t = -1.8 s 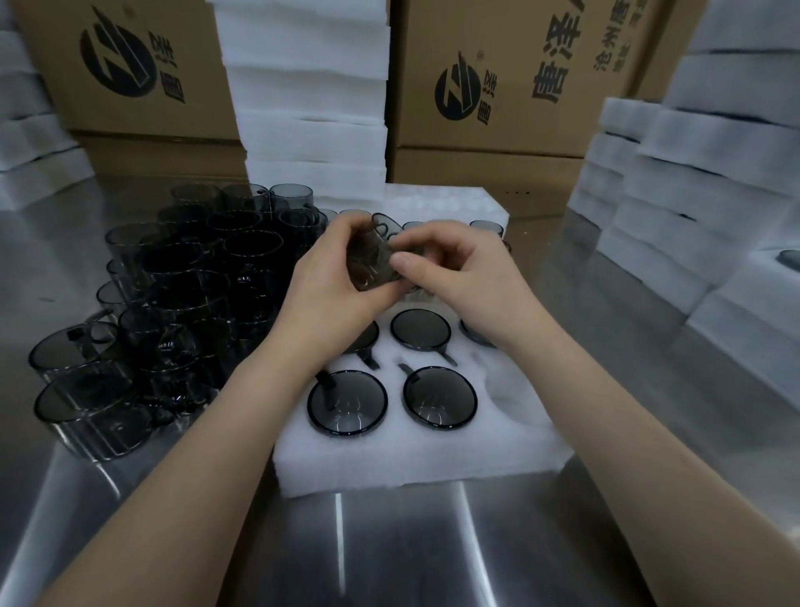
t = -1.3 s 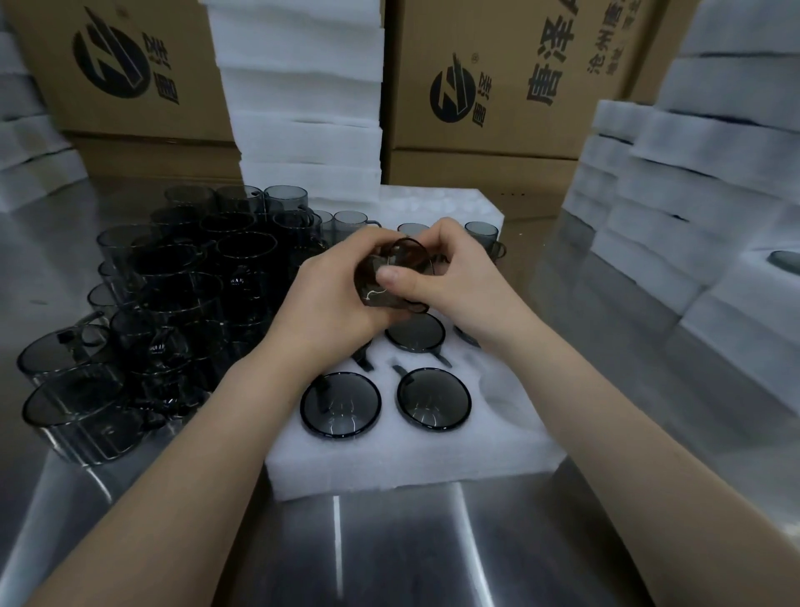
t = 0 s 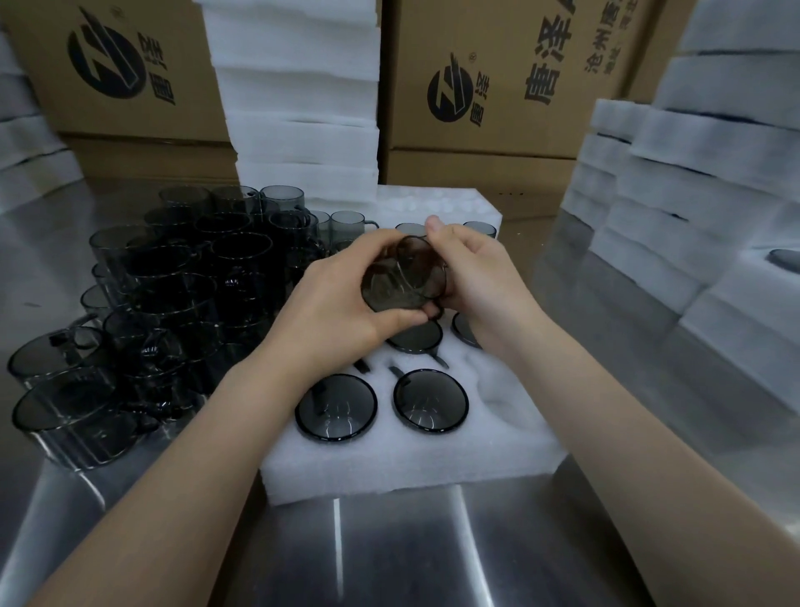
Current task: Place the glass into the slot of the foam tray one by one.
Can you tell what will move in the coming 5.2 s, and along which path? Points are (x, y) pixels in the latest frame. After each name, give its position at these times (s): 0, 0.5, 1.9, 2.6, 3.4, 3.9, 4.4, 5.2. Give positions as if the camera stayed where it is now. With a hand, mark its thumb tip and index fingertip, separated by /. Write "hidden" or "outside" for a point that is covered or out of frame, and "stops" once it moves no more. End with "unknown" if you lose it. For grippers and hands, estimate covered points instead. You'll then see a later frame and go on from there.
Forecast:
smoky glass cup with handle: (402, 273) (374, 238) (406, 250) (407, 251) (412, 266) (407, 257) (414, 253) (395, 261)
left hand: (431, 317)/(416, 238) (393, 266)/(359, 175) (393, 281)/(398, 197) (413, 291)/(397, 196) (425, 311)/(417, 206) (435, 308)/(404, 200) (419, 295)/(406, 201) (402, 297)/(392, 200)
right hand: (423, 217)/(421, 252) (405, 234)/(411, 281) (393, 234)/(391, 203) (428, 210)/(381, 232) (424, 211)/(389, 235) (409, 232)/(384, 233) (427, 205)/(382, 223) (396, 250)/(383, 223)

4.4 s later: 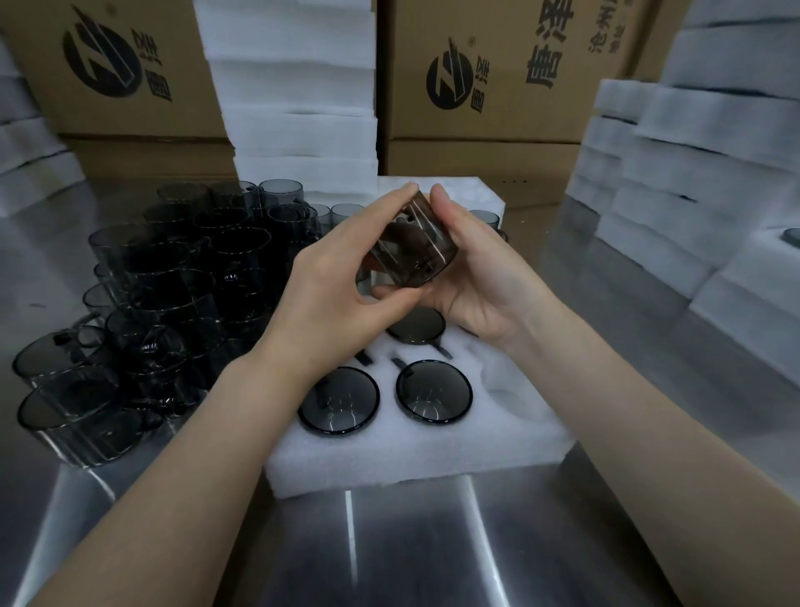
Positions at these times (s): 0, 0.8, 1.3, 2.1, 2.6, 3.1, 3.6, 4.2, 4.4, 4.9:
smoky glass cup with handle: (414, 242) (394, 251) (384, 234) (395, 240) (377, 230) (404, 250) (412, 254) (463, 278) (517, 367) (512, 366)
left hand: (419, 284)/(404, 189) (402, 288)/(389, 188) (414, 271)/(385, 164) (420, 282)/(386, 206) (406, 251)/(390, 208) (436, 301)/(418, 231) (423, 287)/(394, 204) (428, 272)/(393, 192) (387, 253)/(394, 233) (375, 260)/(394, 258)
right hand: (425, 191)/(381, 213) (395, 239)/(381, 212) (394, 235)/(386, 192) (392, 236)/(398, 201) (408, 229)/(382, 203) (390, 229)/(412, 217) (424, 220)/(395, 224) (439, 270)/(435, 203) (488, 359)/(467, 313) (491, 376)/(458, 342)

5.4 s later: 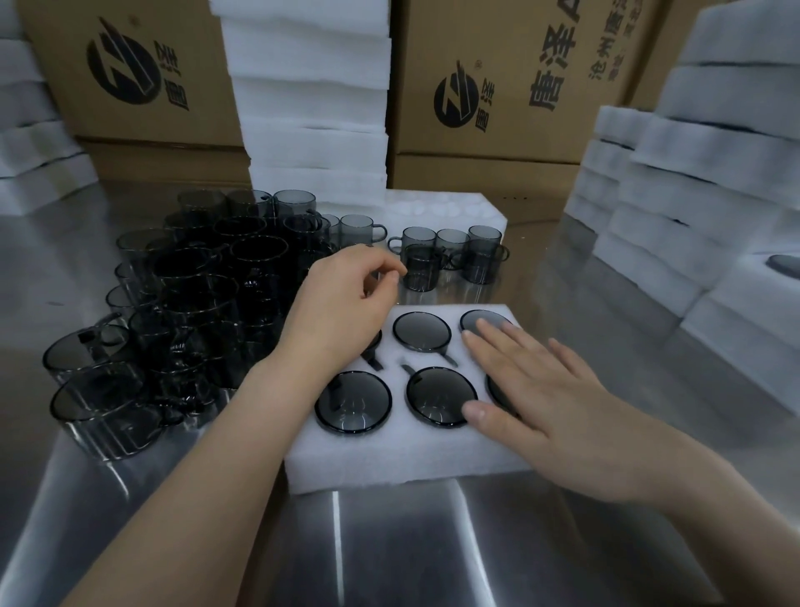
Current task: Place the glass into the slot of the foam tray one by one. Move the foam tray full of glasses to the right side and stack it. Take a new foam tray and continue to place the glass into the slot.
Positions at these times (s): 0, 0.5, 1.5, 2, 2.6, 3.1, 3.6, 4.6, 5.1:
smoky glass cup with handle: (506, 393) (543, 424) (622, 312) (616, 279) hidden hidden (619, 279) stops
white foam tray: (431, 393) (444, 402) (609, 307) (605, 275) (621, 271) stops
white foam tray: (444, 213) (444, 213) (444, 213) (444, 213) (444, 213) hidden hidden (460, 394) (449, 406)
left hand: (387, 273)/(407, 272) (402, 418)/(365, 383) (500, 368)/(507, 353) (445, 349)/(465, 346) unknown
right hand: (480, 408)/(457, 324) (488, 397)/(466, 352) (586, 287)/(646, 291) (584, 262)/(627, 264) unknown

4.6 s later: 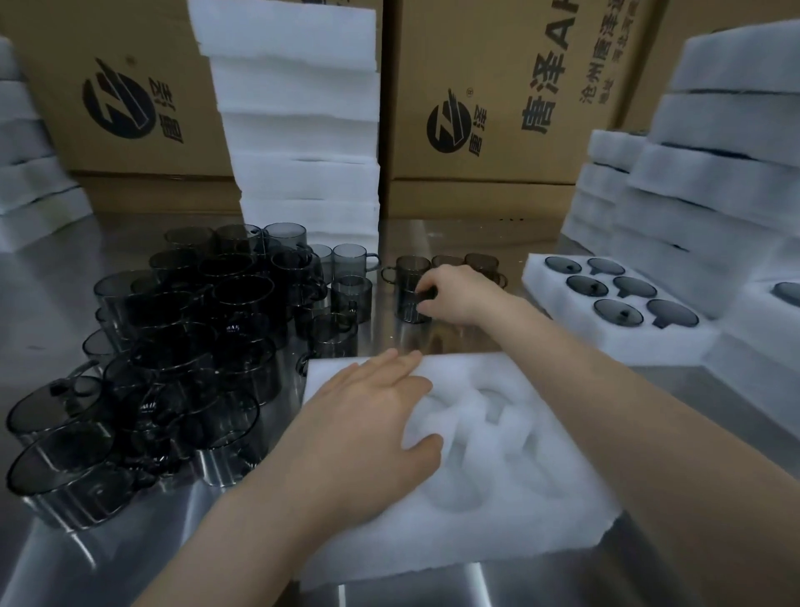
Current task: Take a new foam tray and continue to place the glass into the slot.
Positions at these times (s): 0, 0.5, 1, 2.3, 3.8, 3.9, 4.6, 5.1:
white foam tray: (450, 457) (437, 481) stops
smoky glass cup with handle: (416, 300) (408, 309) (386, 309) (391, 307) (385, 310) (386, 311) (386, 308) (409, 327)
left hand: (445, 422)/(447, 354) (447, 360)/(414, 299) (420, 353)/(397, 291) (413, 357)/(397, 283) (401, 322)/(380, 265) (390, 310)/(381, 273) (422, 350)/(376, 273) (430, 365)/(426, 284)
right hand: (420, 302)/(414, 287) (420, 307)/(419, 307) (401, 319)/(399, 279) (422, 324)/(398, 291) (430, 293)/(412, 317) (426, 300)/(404, 313) (417, 297)/(431, 325) (395, 333)/(426, 307)

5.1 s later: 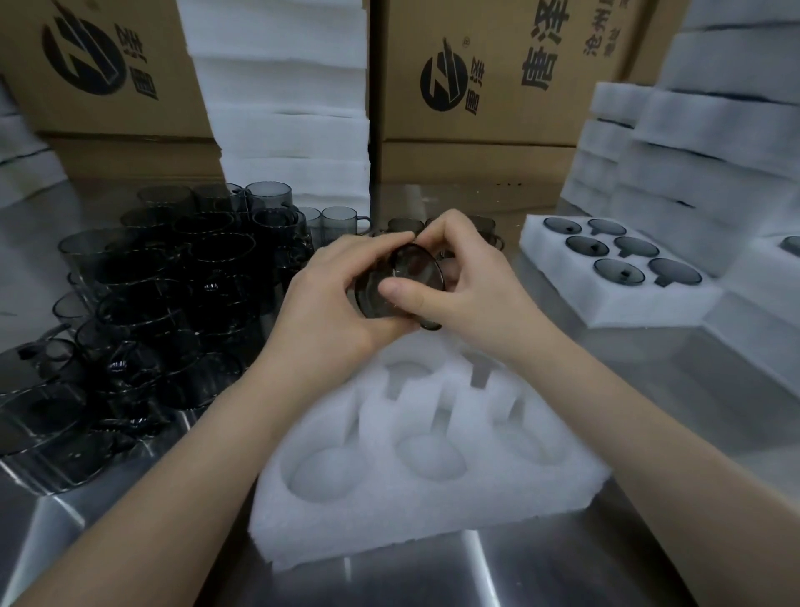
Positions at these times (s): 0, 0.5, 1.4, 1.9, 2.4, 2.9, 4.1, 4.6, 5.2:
smoky glass cup with handle: (400, 283) (374, 266) (403, 293) (385, 263) (408, 278) (409, 280) (408, 279) (422, 282) (414, 280)
left hand: (422, 322)/(417, 234) (401, 293)/(376, 222) (425, 336)/(415, 252) (414, 310)/(386, 233) (431, 314)/(410, 240) (417, 327)/(406, 217) (439, 319)/(407, 208) (431, 322)/(426, 205) (439, 324)/(409, 198)
right hand: (383, 286)/(417, 260) (429, 259)/(396, 230) (403, 254)/(420, 261) (412, 271)/(388, 233) (430, 228)/(431, 258) (393, 265)/(384, 243) (415, 223)/(377, 258) (413, 219)/(353, 250) (410, 241)/(376, 247)

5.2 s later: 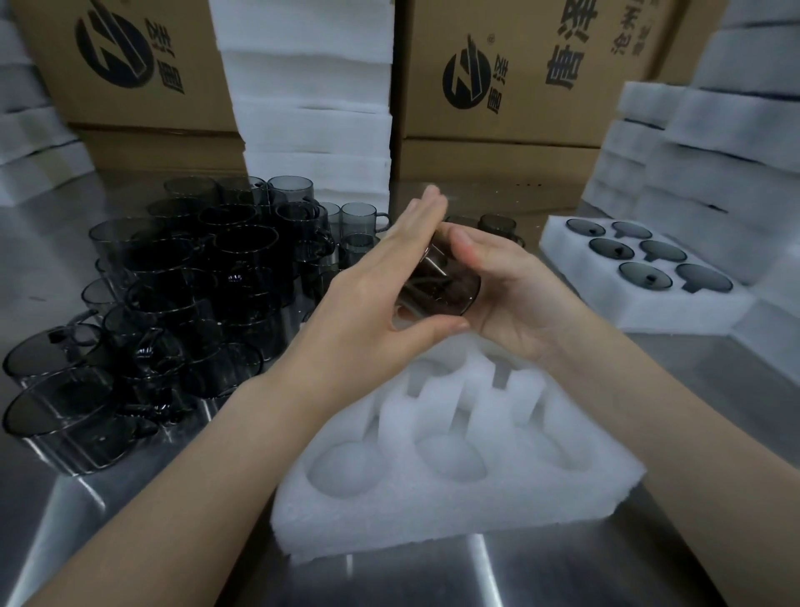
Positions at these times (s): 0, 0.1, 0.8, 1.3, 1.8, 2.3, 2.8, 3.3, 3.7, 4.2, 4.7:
smoky glass cup with handle: (440, 277) (450, 287) (437, 273) (356, 323) (345, 346) (347, 359) (361, 354) stops
smoky glass cup with handle: hidden hidden hidden hidden hidden hidden hidden (362, 301) (389, 253) (421, 245) (423, 276)
left hand: (463, 323)/(437, 194) (468, 335)/(454, 204) (347, 305)/(374, 280) (305, 314)/(345, 309) (297, 284)/(334, 276) (314, 255)/(346, 250) (363, 283)/(363, 293) (402, 336)/(372, 329) (414, 313)/(364, 265) (448, 285)/(412, 214) (429, 319)/(428, 256)
right hand: (436, 238)/(400, 243) (446, 232)/(412, 236) (429, 263)/(421, 214) (309, 281)/(350, 289) (299, 308)/(324, 305) (297, 336)/(333, 328) (402, 249)/(372, 261) (354, 307)/(354, 298) (401, 266)/(405, 268) (440, 249)/(428, 218) (409, 276)/(434, 252)

